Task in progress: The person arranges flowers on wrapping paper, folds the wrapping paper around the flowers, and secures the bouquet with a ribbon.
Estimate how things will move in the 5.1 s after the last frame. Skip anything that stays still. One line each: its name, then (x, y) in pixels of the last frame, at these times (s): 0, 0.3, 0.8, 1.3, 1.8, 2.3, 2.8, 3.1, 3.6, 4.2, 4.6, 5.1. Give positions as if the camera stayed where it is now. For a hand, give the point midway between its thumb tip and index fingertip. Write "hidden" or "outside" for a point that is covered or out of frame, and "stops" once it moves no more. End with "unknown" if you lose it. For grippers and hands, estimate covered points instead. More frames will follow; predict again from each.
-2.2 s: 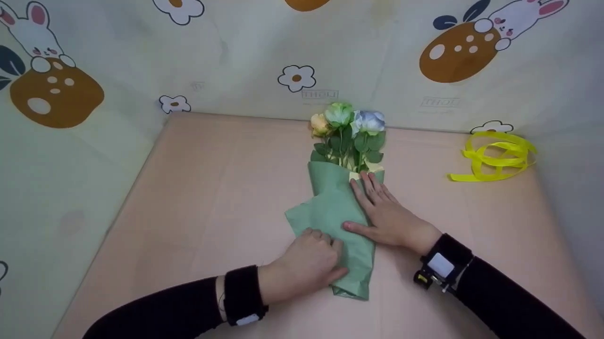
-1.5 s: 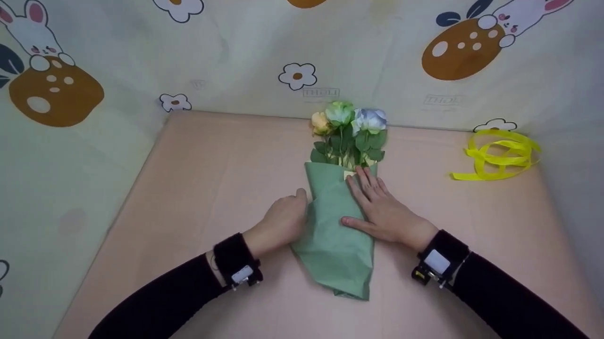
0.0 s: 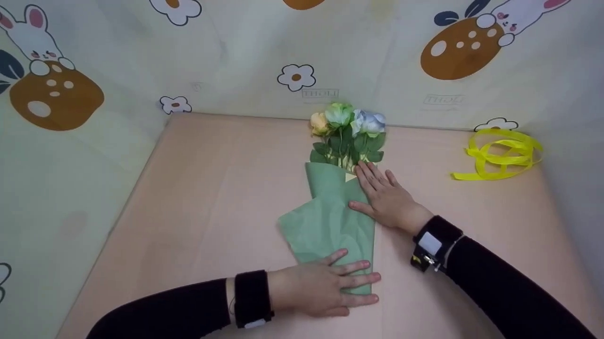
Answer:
left hand: (360, 308) (357, 273) unknown
right hand: (350, 189) (351, 198) (358, 191) (358, 203) (343, 251) unknown

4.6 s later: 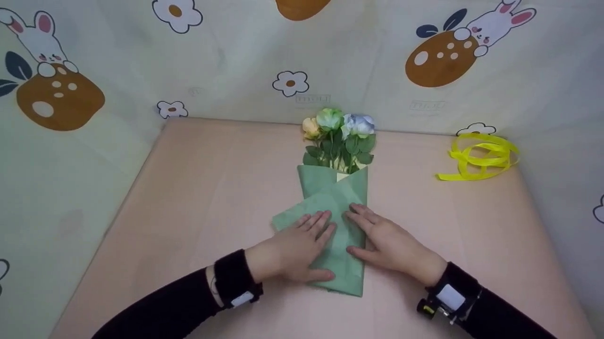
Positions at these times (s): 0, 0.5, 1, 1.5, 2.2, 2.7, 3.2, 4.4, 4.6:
yellow satin ribbon: (482, 158) (482, 158) (482, 158) (482, 158) (482, 158) (480, 154) (456, 166) (343, 208) (344, 195)
left hand: (331, 251) (321, 252) (320, 251) (313, 246) (308, 236) (319, 226) (325, 231) (317, 221) (297, 199)
right hand: (344, 232) (353, 231) (342, 233) (335, 239) (370, 229) (463, 175) (411, 184) (358, 208) (382, 201)

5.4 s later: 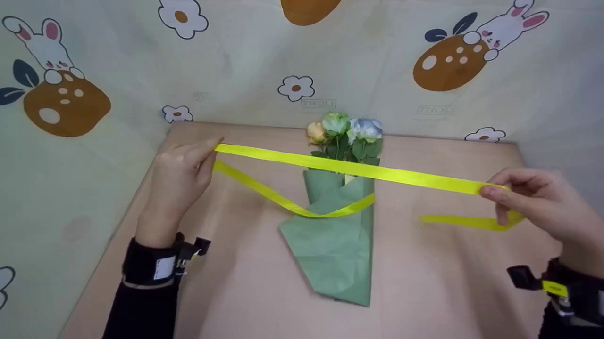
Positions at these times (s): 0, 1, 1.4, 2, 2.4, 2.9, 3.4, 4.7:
yellow satin ribbon: (349, 168) (345, 206) (345, 212) (346, 244) (345, 234) (343, 228) (340, 233) (339, 304)
left hand: (217, 146) (278, 193) (285, 214) (264, 236) (208, 214) (235, 212) (276, 231) (269, 291)
right hand: (477, 196) (388, 207) (379, 224) (424, 260) (436, 257) (425, 238) (373, 247) (402, 302)

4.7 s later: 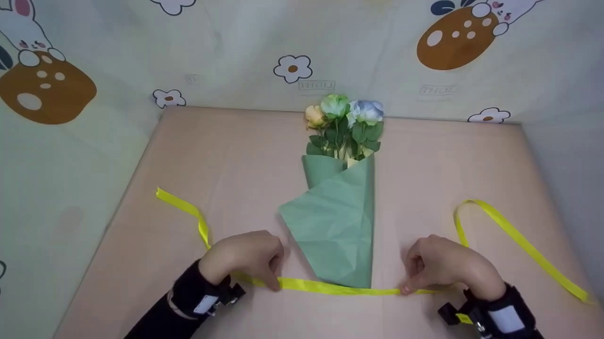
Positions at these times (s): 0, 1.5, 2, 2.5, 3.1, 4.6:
left hand: (269, 279) (318, 222) (306, 237) (317, 216) (317, 198) (304, 266)
right hand: (403, 286) (345, 221) (337, 222) (336, 217) stops

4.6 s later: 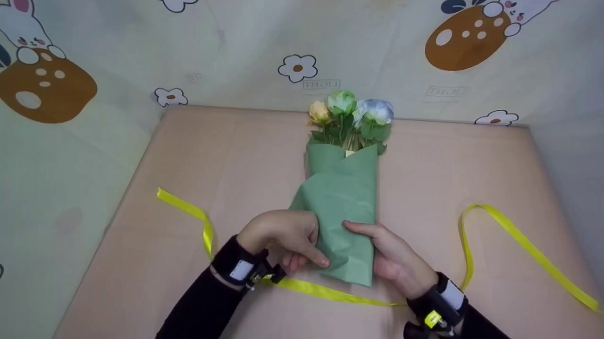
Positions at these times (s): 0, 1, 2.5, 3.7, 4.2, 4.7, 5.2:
flower bouquet wrapped in green paper: (344, 193) (345, 191) (345, 194) (346, 196) (347, 201) (347, 206) (349, 212)
yellow satin ribbon: (338, 296) (338, 296) (338, 296) (338, 296) (338, 296) (317, 288) (314, 272)
left hand: (309, 270) (321, 233) (330, 223) (334, 240) (330, 205) (329, 209) (331, 215)
right hand: (337, 222) (336, 219) (325, 255) (334, 273) (341, 288) (372, 293) (373, 281)

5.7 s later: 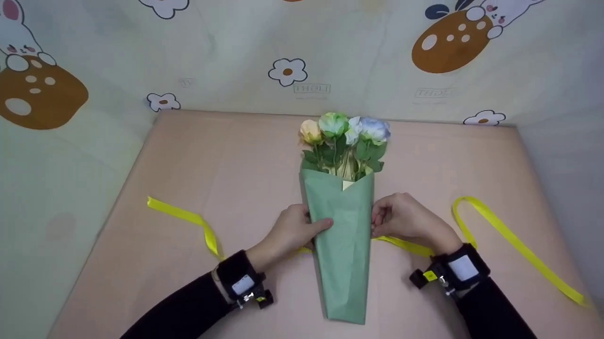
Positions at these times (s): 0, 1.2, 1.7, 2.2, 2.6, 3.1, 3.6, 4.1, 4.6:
yellow satin ribbon: (383, 239) (379, 237) (381, 227) (382, 221) (379, 219) (298, 222) (383, 230) (377, 211) (357, 215)
left hand: (324, 226) (270, 243) (269, 191) (285, 173) (294, 160) (295, 161) (307, 173) (333, 188) (363, 229)
right hand: (369, 236) (403, 242) (404, 217) (402, 207) (397, 207) (397, 205) (413, 209) (382, 204) (363, 195)

